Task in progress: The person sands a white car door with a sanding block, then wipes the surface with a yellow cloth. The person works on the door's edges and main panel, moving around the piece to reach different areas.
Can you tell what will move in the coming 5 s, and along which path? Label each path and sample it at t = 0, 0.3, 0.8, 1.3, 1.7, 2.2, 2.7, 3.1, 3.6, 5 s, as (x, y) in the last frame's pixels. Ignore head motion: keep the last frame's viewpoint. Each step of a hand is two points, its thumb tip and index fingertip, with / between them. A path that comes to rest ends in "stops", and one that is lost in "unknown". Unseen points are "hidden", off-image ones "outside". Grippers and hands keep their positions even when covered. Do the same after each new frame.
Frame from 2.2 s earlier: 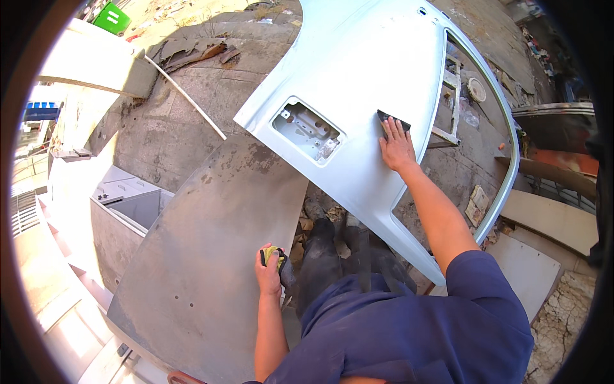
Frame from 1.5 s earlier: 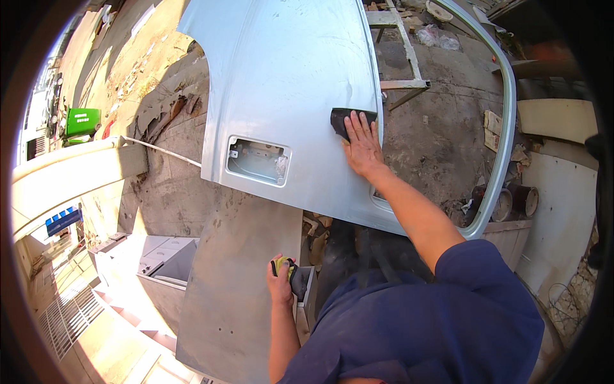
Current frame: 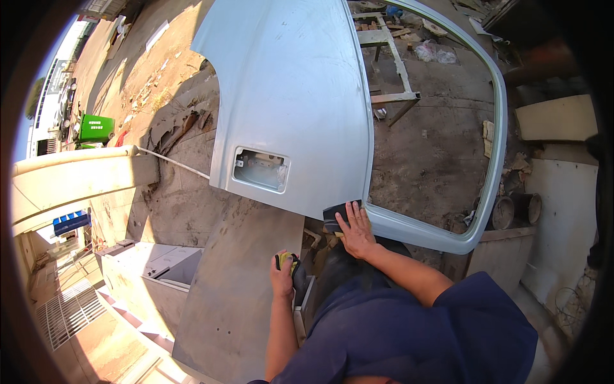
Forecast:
black sanding block: (342, 216) (373, 214) (436, 259) (489, 249) (491, 239) stops
yellow and gray cloth: (291, 268) (289, 247) (301, 251) (354, 263) (437, 280) (424, 291) (426, 257) (423, 252) (411, 269) (237, 199)
left hand: (288, 258)/(285, 250) (285, 234)/(285, 226) (292, 237)/(298, 225) (353, 254)/(352, 236) (425, 289)/(438, 257) (421, 285)/(443, 274) (418, 260)/(416, 254) (411, 266)/(417, 242) (387, 282)/(395, 259) (240, 199)/(230, 187)
right hand: (341, 237)/(337, 213) (377, 237)/(379, 221) (442, 267)/(441, 271) (479, 271)/(474, 263) (428, 296)/(423, 267) (407, 312)/(403, 292) (429, 262)/(429, 255) (432, 262)/(432, 238) (429, 256)/(425, 249) (376, 230)/(376, 218)

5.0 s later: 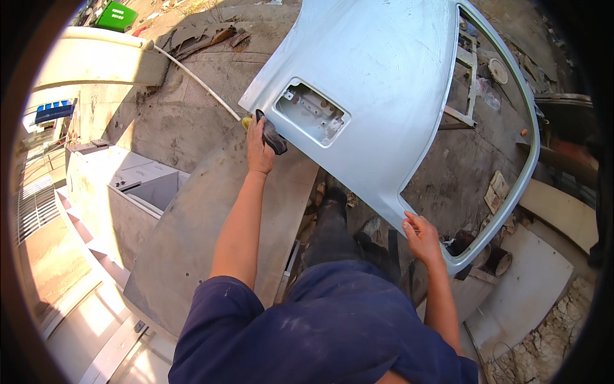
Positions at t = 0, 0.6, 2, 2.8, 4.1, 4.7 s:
yellow and gray cloth: (265, 132) (349, 186) (330, 39) (396, 186) (277, 92) (313, 29)
left hand: (268, 134)/(262, 116) (371, 208)/(379, 183) (347, 47)/(342, 26) (385, 215)/(397, 201) (286, 120)/(284, 95) (326, 27)/(317, 12)
right hand: (404, 224)/(405, 213) (397, 228)/(398, 220) (391, 246)/(392, 241) (394, 245)/(395, 240) (404, 190)/(404, 186) (406, 208)/(406, 204)

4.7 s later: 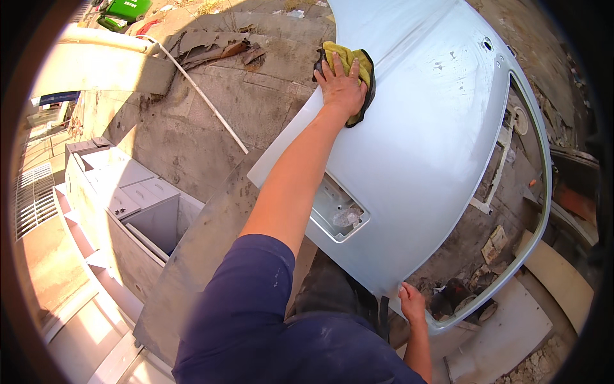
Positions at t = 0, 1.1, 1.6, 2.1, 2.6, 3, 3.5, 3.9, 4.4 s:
yellow and gray cloth: (345, 81) (307, 213) (375, 287) (416, 342) (396, 280) (411, 296) (435, 316) (467, 296) (435, 316)
left hand: (362, 82)/(353, 59) (314, 225)/(299, 207) (378, 299)/(379, 281) (404, 352)/(419, 337) (340, 283)/(339, 273) (350, 284)/(349, 274) (357, 288)/(354, 277) (365, 321)/(364, 311) (370, 315)/(367, 306)
right hand: (403, 288)/(404, 282) (400, 303)/(400, 297) (393, 334)/(394, 328) (416, 346)/(415, 340) (382, 294)/(383, 286) (399, 310)/(407, 302) (429, 327)/(433, 320) (462, 306)/(467, 297) (420, 324)/(430, 317)

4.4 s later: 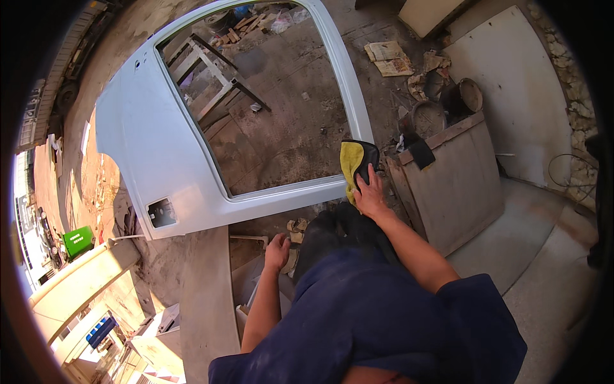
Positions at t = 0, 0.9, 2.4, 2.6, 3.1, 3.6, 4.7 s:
yellow and gray cloth: (359, 167) (328, 48) (269, 4) (257, 6) (214, 19) (165, 52) outside
left hand: (287, 239)/(284, 234) (342, 262)/(338, 263) (355, 106)/(347, 109) (336, 69)/(326, 71) (327, 16)/(312, 22) outside/(306, 12) outside
right hand: (354, 191)/(356, 174) (321, 53)/(321, 40) (280, 7)/(269, 4) (267, 6)/(256, 4) (218, 18)/(208, 19) (159, 51)/(152, 55) outside

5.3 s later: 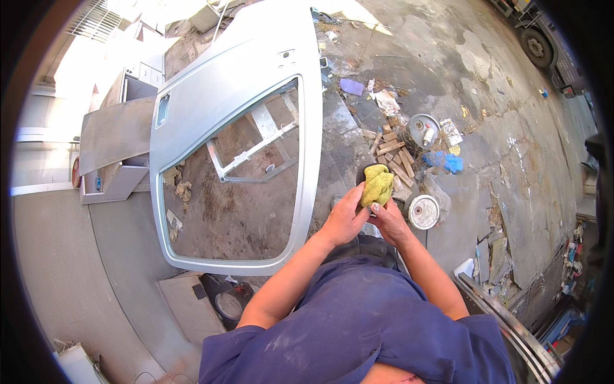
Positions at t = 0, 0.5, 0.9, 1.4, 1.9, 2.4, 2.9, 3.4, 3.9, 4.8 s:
yellow and gray cloth: (375, 186) (407, 163) (407, 116) (395, 82) (397, 65) (381, 63) (321, 50) (256, 81) (228, 111) (246, 64)
left hand: (366, 209)/(369, 183) (388, 166)/(415, 164) (400, 110)/(418, 99) (384, 89)/(383, 86) (385, 64)/(383, 52) (367, 53)/(368, 52) (296, 60)/(297, 55) (254, 89)/(250, 86) (243, 96)/(223, 104) (259, 60)/(245, 58)
right hand: (372, 202)/(372, 184) (403, 187)/(393, 171) (395, 139)/(395, 131) (395, 90)/(400, 89) (400, 75)/(400, 66) (402, 57)/(397, 60) (325, 35)/(323, 42) (271, 67)/(271, 69) (297, 47)/(294, 50) (336, 25)/(334, 27)

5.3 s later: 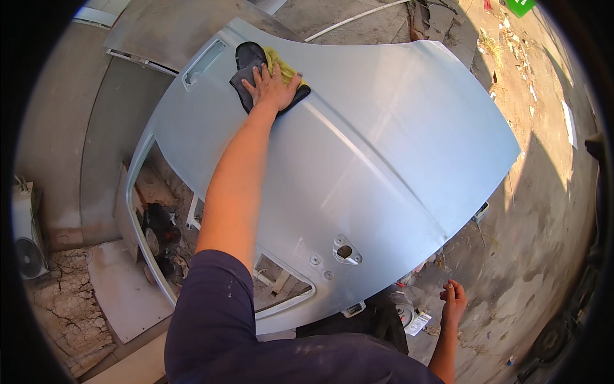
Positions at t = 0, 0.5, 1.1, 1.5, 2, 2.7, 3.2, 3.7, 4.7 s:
yellow and gray cloth: (267, 79) (404, 189) (317, 236) (339, 219) (399, 312) (370, 260) (299, 219) (504, 159) (452, 69)
left hand: (298, 76)/(270, 64) (428, 236)/(424, 192) (325, 265)/(335, 244) (362, 246)/(365, 218) (392, 358)/(411, 325) (262, 296)/(264, 289) (276, 305)/(278, 298) (303, 229)/(279, 205) (302, 223)/(279, 202)
right hand: (451, 285)/(448, 281) (438, 292)/(436, 287) (410, 309)/(409, 303) (412, 318)/(410, 313) (424, 313)/(420, 292) (354, 277)/(361, 251) (285, 242)/(276, 216) (485, 153)/(502, 141) (436, 66)/(440, 50)

